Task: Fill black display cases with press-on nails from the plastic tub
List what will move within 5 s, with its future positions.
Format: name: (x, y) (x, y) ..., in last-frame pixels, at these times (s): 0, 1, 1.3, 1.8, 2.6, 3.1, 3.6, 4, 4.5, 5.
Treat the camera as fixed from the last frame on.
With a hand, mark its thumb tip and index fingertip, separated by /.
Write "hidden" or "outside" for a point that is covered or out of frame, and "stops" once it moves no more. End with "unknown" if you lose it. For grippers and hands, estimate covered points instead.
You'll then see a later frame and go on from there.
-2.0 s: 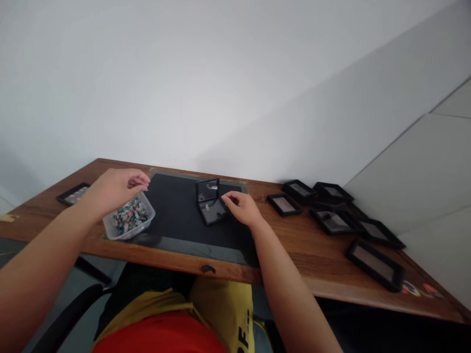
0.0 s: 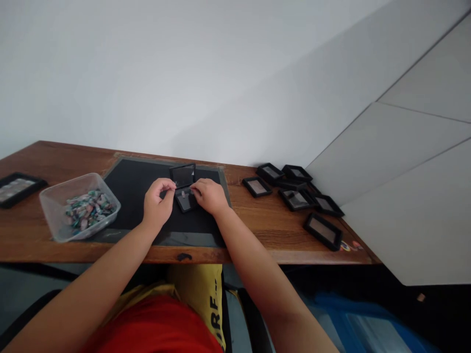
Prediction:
press-on nails: (177, 188) (186, 194) stops
left hand: (172, 187)/(174, 190) (185, 196)/(184, 192) (186, 195)/(183, 192) (184, 193)/(182, 191) (178, 194)/(177, 191) (183, 196)/(182, 193) stops
right hand: (192, 190)/(188, 190) (190, 195)/(187, 191) (190, 195)/(189, 191) (191, 197)/(189, 191) (190, 196)/(189, 191) (189, 197)/(189, 192) stops

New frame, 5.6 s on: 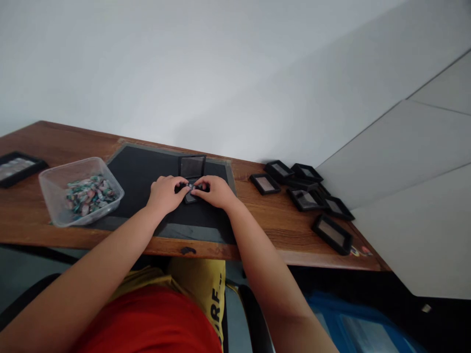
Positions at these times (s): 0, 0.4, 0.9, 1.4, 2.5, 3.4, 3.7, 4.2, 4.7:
right hand: (191, 192)/(194, 187) (194, 189)/(194, 184) (193, 189)/(195, 183) (189, 193)/(190, 188) (197, 188)/(193, 185) (190, 184)/(190, 183) (190, 180)/(191, 183) (197, 178)/(197, 182) (204, 182)/(205, 184)

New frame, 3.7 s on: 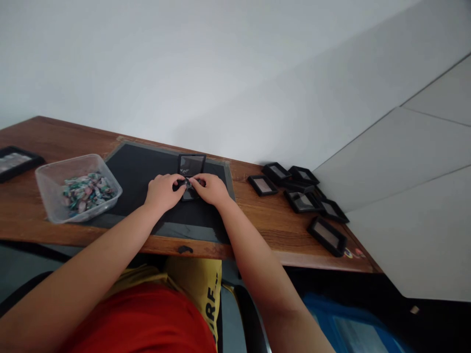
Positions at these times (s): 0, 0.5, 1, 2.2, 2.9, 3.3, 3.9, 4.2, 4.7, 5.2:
right hand: (189, 180)/(190, 182) (195, 177)/(196, 182) (203, 182)/(203, 184) (197, 187)/(195, 183) (192, 189)/(189, 185) (191, 189)/(189, 185) (191, 190)/(190, 186) (191, 190)/(190, 186) (192, 189)/(192, 184) (192, 185)/(190, 180)

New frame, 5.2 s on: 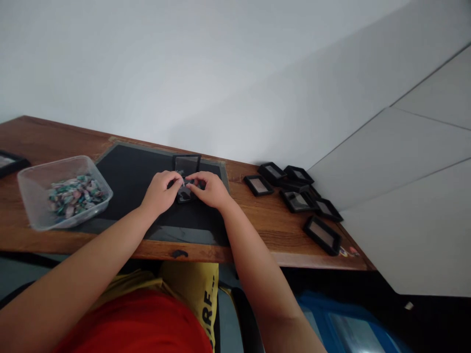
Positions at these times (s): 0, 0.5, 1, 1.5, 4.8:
left hand: (180, 179)/(181, 185) (180, 179)/(181, 185) (180, 187)/(179, 187) (180, 186)/(177, 189) (109, 173)/(107, 170)

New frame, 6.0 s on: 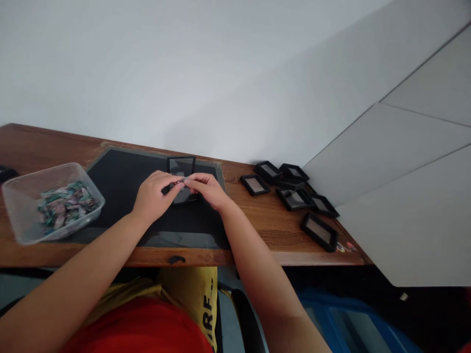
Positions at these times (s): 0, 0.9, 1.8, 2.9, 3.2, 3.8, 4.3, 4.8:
press-on nails: (183, 180) (181, 181) (178, 177) (178, 180) (179, 180) (178, 180) (173, 178) (174, 177)
left hand: (181, 182)/(184, 180) (178, 180)/(180, 182) (175, 178)/(177, 175) (172, 178)/(177, 170) (177, 182)/(179, 174) (183, 182)/(179, 176) (173, 179)/(171, 172) (172, 180)/(172, 178)
right hand: (182, 181)/(184, 186) (180, 183)/(180, 183) (188, 185)/(184, 186) (179, 186)/(179, 184) (179, 185)/(177, 182) (175, 188)/(175, 180) (191, 188)/(191, 182) (190, 190)/(190, 184)

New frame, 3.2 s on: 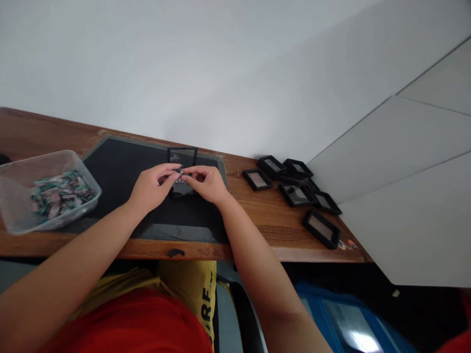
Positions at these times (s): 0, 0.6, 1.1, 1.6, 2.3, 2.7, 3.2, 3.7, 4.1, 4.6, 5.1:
left hand: (178, 174)/(180, 166) (184, 174)/(180, 168) (174, 170)/(172, 164) (173, 172)/(173, 170) (173, 173)/(171, 168) (173, 172)/(173, 170) (169, 170)/(172, 171) (172, 172)/(173, 174) (176, 181)/(174, 175) (177, 182)/(176, 177) (179, 182)/(177, 180)
right hand: (180, 177)/(178, 174) (176, 180)/(176, 172) (193, 181)/(192, 175) (192, 183)/(191, 177) (191, 185)/(184, 181) (192, 184)/(183, 185) (186, 182)/(189, 181) (187, 183)/(190, 178) (194, 183)/(193, 179) (190, 184)/(189, 180) (190, 184)/(189, 179)

